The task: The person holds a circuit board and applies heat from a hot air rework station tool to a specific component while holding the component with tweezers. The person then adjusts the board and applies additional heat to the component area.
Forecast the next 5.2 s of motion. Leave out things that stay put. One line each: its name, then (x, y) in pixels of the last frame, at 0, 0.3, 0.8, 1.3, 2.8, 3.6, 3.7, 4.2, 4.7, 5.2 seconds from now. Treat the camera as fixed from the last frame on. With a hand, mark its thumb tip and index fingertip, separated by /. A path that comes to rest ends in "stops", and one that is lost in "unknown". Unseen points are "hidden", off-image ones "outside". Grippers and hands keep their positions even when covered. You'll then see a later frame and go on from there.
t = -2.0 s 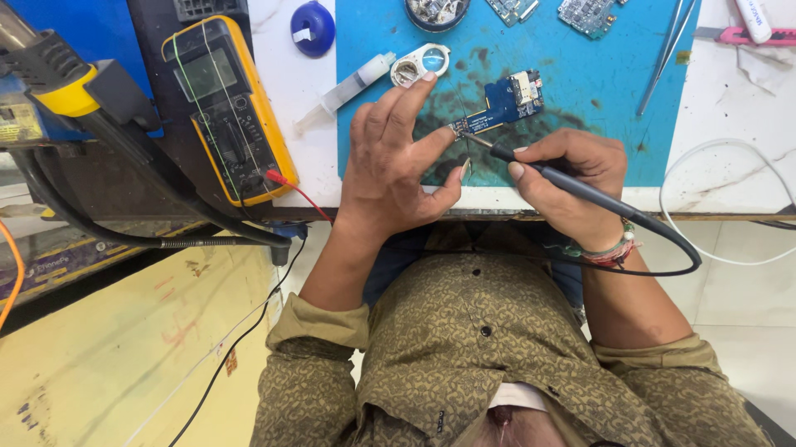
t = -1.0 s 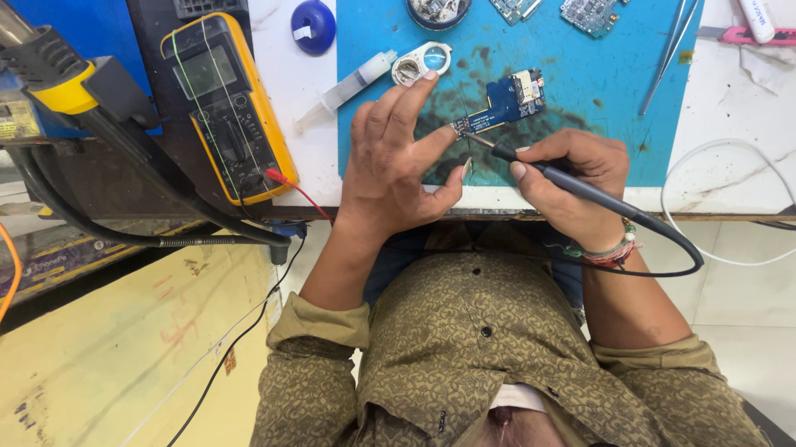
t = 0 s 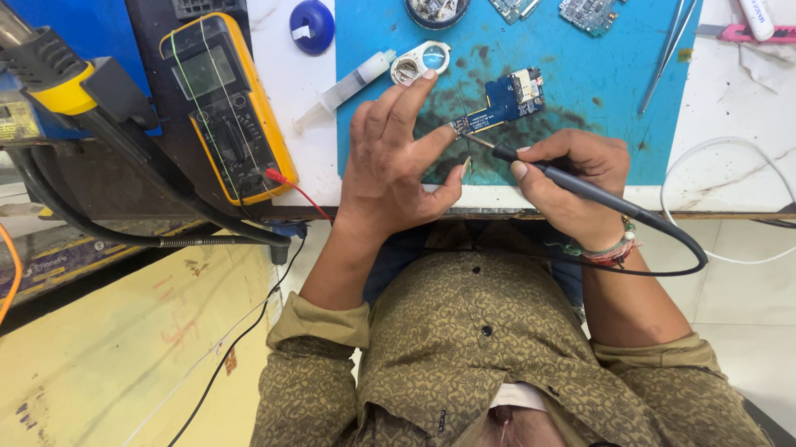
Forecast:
soldering iron: (571, 181) (570, 183) (569, 183) (568, 181) (567, 183) (569, 181) (568, 181) (567, 179) (575, 167) (535, 184)
right hand: (518, 164)/(526, 157) (517, 165)/(526, 159) (516, 165)/(525, 159) (517, 162)/(525, 154) (516, 163)/(526, 156) (517, 162)/(527, 155) (516, 163)/(527, 154) (517, 161)/(525, 152) (532, 145)/(536, 127) (488, 156)/(501, 124)

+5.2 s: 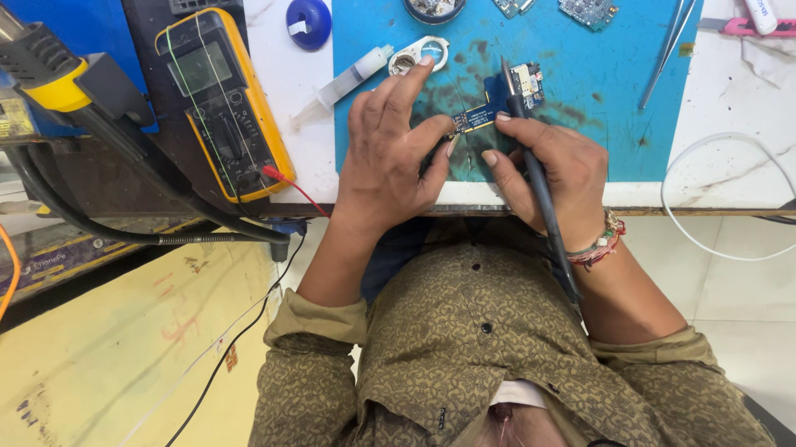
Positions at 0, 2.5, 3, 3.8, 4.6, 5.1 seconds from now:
blue circuit board: (501, 98) hidden (502, 123) stops
black and yellow hot air gun: (87, 109) (87, 134) outside (440, 185) (354, 118) (495, 13)
metal tweezers: (668, 50) (668, 50) (668, 50) (668, 50) (668, 50) (707, 80)
left hand: (450, 148)/(445, 127) (176, 186)/(170, 179) (151, 250)/(100, 235) (394, 266)/(345, 187) (237, 122)/(244, 103) outside/(515, 1)

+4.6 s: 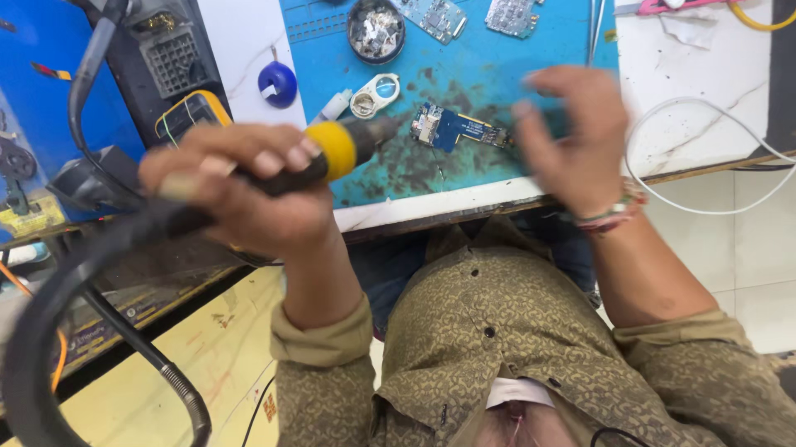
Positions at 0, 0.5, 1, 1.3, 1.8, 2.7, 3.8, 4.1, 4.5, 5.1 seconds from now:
blue circuit board: (453, 128) (453, 128) (443, 111) (392, 147) stops
black and yellow hot air gun: (292, 165) (403, 58) (323, 68) (310, 68) (318, 95) (331, 97) stops
metal tweezers: (596, 31) (651, 53) (521, 124) (495, 123) (518, 124) (503, 161) (494, 160) stops
left hand: (203, 185)/(211, 167) (432, 6)/(429, 30) (316, 4)/(321, 30) (307, 12)/(313, 29) (339, 46)/(335, 78) (348, 54)/(344, 81) (337, 49)/(334, 67) (339, 50)/(336, 67) (343, 50)/(341, 70) (338, 54)/(336, 73)
right hand: (518, 111)/(527, 87) (642, 68)/(642, 61) (489, 128)/(497, 106) (473, 126)/(474, 105) (499, 117)/(503, 95) (479, 150)/(484, 143) (471, 149)/(474, 142) stops

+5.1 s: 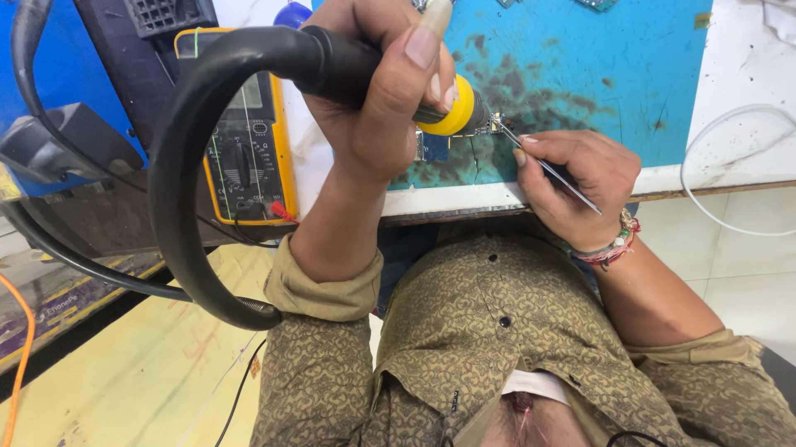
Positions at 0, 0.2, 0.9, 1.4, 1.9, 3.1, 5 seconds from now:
left hand: (420, 37)/(409, 60) (420, 39)/(410, 64) (434, 34)/(419, 60) (427, 36)/(415, 58) (431, 34)/(416, 60) (438, 35)/(424, 61) (437, 35)/(425, 59)

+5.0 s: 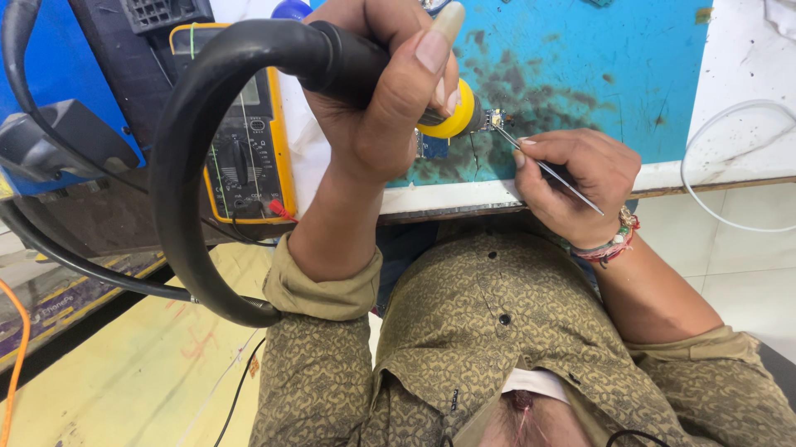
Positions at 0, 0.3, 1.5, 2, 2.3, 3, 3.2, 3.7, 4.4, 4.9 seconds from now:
black and yellow hot air gun: (398, 87) (398, 87) (398, 90) (398, 90) (397, 90) (397, 91) (396, 91) (395, 91) (377, 94) (379, 97)
left hand: (437, 35)/(425, 59) (436, 35)/(425, 58) (436, 37)/(422, 62) (435, 41)/(423, 62) (433, 41)/(421, 63) (433, 40)/(421, 64) (433, 41)/(421, 63) (431, 41)/(419, 67) (405, 45)/(401, 73) (409, 48)/(407, 77)

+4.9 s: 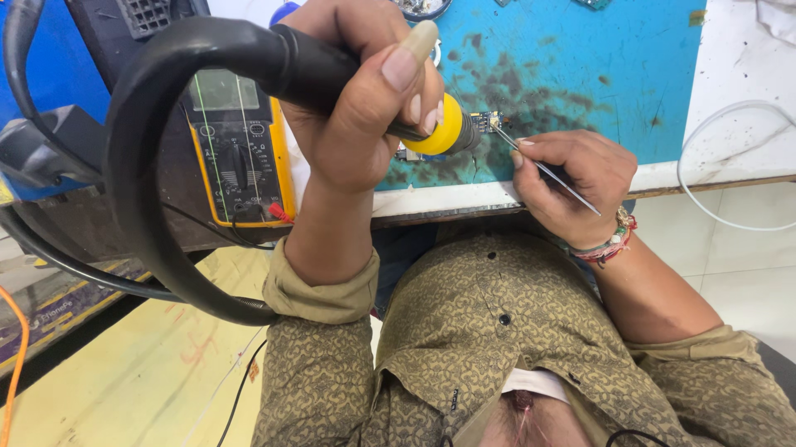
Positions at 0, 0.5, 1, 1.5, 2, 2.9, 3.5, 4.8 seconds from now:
black and yellow hot air gun: (376, 98) (377, 98) (379, 99) (377, 100) (379, 99) (136, 346) (40, 163) (70, 167)
metal tweezers: (547, 170) (547, 169) (544, 169) (546, 170) (546, 171) (550, 170) (533, 175) (512, 167)
left hand: (405, 49)/(403, 78) (414, 48)/(407, 78) (411, 55)/(407, 77) (410, 54)/(408, 74) (412, 53)/(407, 82) (49, 429)/(93, 351) (68, 213)/(104, 173) (459, 168)/(427, 111)
right hand: (520, 151)/(529, 148) (518, 150)/(529, 147) (515, 151)/(524, 144) (518, 151)/(528, 146) (520, 153)/(528, 148) (527, 153)/(541, 146) (510, 161)/(520, 150) (503, 166)/(502, 137)

